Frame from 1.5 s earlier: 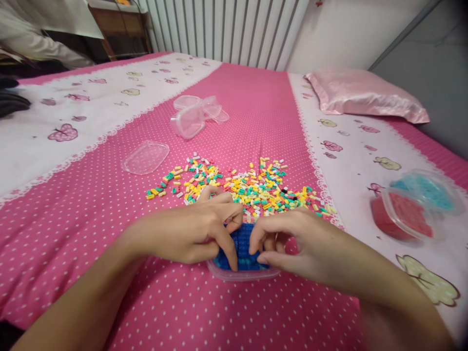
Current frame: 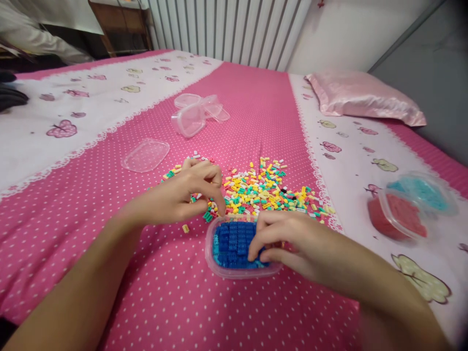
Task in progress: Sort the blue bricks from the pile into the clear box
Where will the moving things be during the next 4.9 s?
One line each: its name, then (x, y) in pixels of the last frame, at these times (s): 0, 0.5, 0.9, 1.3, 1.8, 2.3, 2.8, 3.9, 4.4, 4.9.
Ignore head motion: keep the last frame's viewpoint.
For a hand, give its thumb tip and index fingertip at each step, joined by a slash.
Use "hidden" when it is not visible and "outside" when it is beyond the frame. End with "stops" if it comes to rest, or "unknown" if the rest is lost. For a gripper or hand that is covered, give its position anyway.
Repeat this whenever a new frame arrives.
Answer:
small blue brick: hidden hidden hidden (294, 191) (294, 191) (294, 188) (274, 183) (263, 251) (212, 252) (229, 230)
left hand: (212, 200)/(221, 217) (221, 181)/(224, 181) (222, 174)/(221, 174) (222, 176)/(220, 177) (220, 177)/(221, 178) (218, 175)/(217, 177) (177, 155)/(185, 156) (170, 155)/(175, 157) (172, 159)/(178, 160) (175, 161)/(181, 162)
right hand: (264, 248)/(256, 265) (329, 200)/(322, 194) (290, 200)/(287, 180) (306, 189)/(300, 186) (300, 202)/(294, 197) (298, 184)/(293, 181) (276, 185)/(270, 183) (263, 249)/(256, 261) (220, 247)/(211, 259) (238, 229)/(226, 233)

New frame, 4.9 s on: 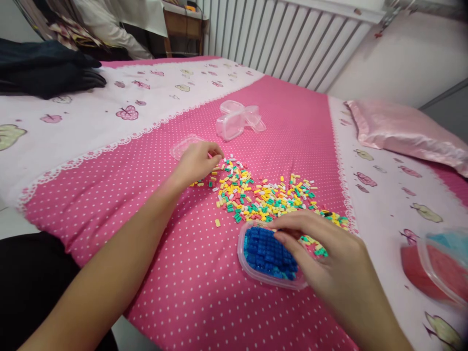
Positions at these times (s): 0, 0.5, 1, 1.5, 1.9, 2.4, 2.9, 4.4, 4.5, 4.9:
small blue brick: (272, 231) (292, 254) (256, 255) (255, 255) (255, 255) hidden hidden hidden hidden hidden
small blue brick: hidden hidden hidden hidden hidden hidden (317, 215) (299, 241) (296, 247) (272, 261)
left hand: (219, 157)/(222, 159) (221, 158)/(223, 160) (224, 159)/(224, 162) (224, 161)/(224, 163) (224, 161)/(224, 163) (252, 179)/(251, 182) (253, 182)/(252, 183) stops
right hand: (280, 232)/(270, 233) (298, 254)/(289, 256) (264, 251)/(264, 265) (263, 255)/(263, 265) (263, 252)/(266, 263) (338, 203)/(330, 200) (320, 217)/(319, 214) (305, 243)/(297, 239) (301, 251)/(295, 252) (275, 260)/(276, 270)

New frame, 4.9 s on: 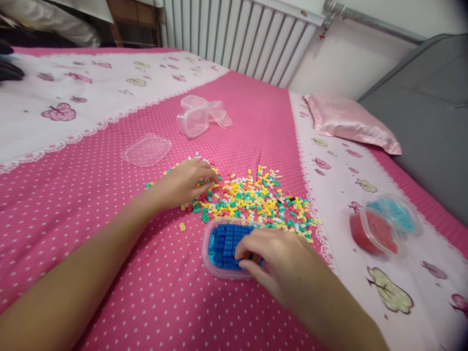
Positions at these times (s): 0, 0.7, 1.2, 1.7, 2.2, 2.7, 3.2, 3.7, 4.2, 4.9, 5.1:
clear box of blue bricks: (237, 249) (237, 249) (237, 249) (237, 249) (237, 249) (290, 246) (339, 252) (361, 253) (327, 245) (238, 263) (241, 264)
left hand: (216, 184)/(217, 186) (215, 184)/(218, 186) (215, 185)/(217, 186) (215, 184)/(217, 186) (216, 186)/(218, 188) (216, 185)/(219, 189) (248, 241)/(262, 228) (280, 266)/(275, 266) (272, 231)/(267, 231) (211, 256)/(223, 225) (206, 273)/(215, 228)
right hand: (240, 259)/(242, 268) (243, 259)/(241, 268) (242, 261)/(242, 272) (248, 255)/(245, 267) (241, 275)/(236, 222) (307, 266)/(276, 217) (348, 274)/(325, 223) (376, 277)/(352, 227) (344, 273)/(324, 219) (243, 288)/(249, 231) (240, 293)/(274, 236)

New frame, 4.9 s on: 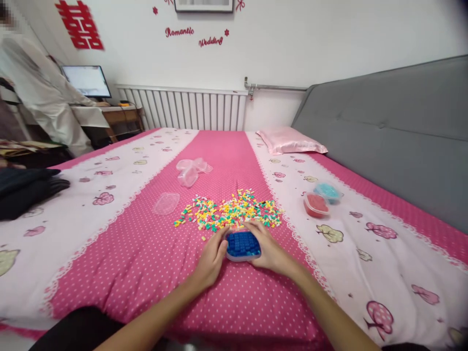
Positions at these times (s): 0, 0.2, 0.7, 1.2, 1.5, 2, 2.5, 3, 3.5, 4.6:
left hand: (226, 240)/(229, 228) (227, 248)/(225, 231) (235, 257)/(230, 232) (232, 259)/(230, 232) (232, 260)/(233, 233) (234, 259)/(233, 232) (234, 261)/(234, 234) (234, 259)/(235, 234) (234, 261)/(236, 234) (232, 259)/(228, 228)
right hand: (250, 257)/(241, 223) (248, 258)/(254, 222) (251, 255)/(260, 227) (251, 257)/(257, 230) (253, 257)/(255, 232) stops

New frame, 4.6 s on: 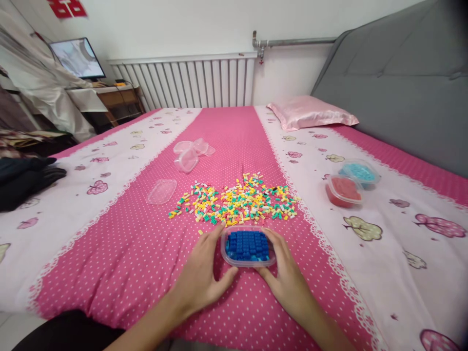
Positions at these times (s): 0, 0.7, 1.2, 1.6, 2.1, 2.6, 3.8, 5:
clear box of blue bricks: (248, 248) (247, 247) (248, 248) (246, 248) (244, 249) (244, 247) (271, 239) (266, 246)
clear plastic lid: (162, 191) (160, 184) (246, 238) (246, 241) (244, 243) (245, 242) (272, 234) (267, 240)
empty clear box: (186, 161) (186, 161) (186, 161) (186, 161) (186, 161) hidden (163, 195) (166, 201)
left hand: (229, 262)/(223, 225) (147, 187)/(146, 186) (223, 224)/(224, 230) (226, 223)/(229, 229) (187, 177)/(184, 174) unknown
right hand: (258, 257)/(260, 230) (257, 259)/(263, 229) (252, 264)/(267, 223) (270, 249)/(259, 229) (263, 254)/(256, 238) (251, 269)/(256, 236) (278, 252)/(283, 231) (274, 258)/(276, 237)

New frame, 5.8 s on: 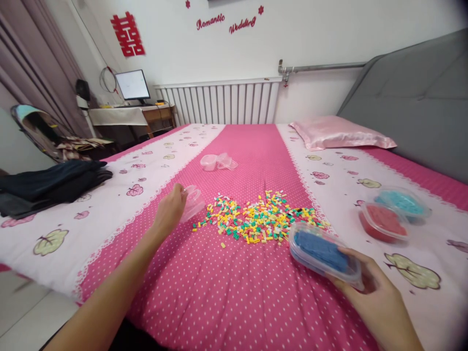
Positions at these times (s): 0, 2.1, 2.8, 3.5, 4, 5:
clear box of blue bricks: (323, 256) (395, 249) (384, 240) (399, 245) (416, 255) (416, 255)
clear plastic lid: (325, 250) (398, 244) (387, 236) (402, 240) (418, 250) (418, 250)
empty clear box: (189, 204) (218, 237) (250, 261) stops
left hand: (187, 193)/(185, 195) (219, 223)/(222, 220) (240, 234)/(244, 232) (235, 230)/(236, 231) (242, 213)/(242, 217) (258, 194)/(261, 197)
right hand: (328, 270)/(338, 250) (388, 253)/(427, 251) (393, 246)/(377, 227) (409, 259)/(390, 234) (269, 212)/(259, 208) (277, 203)/(270, 202)

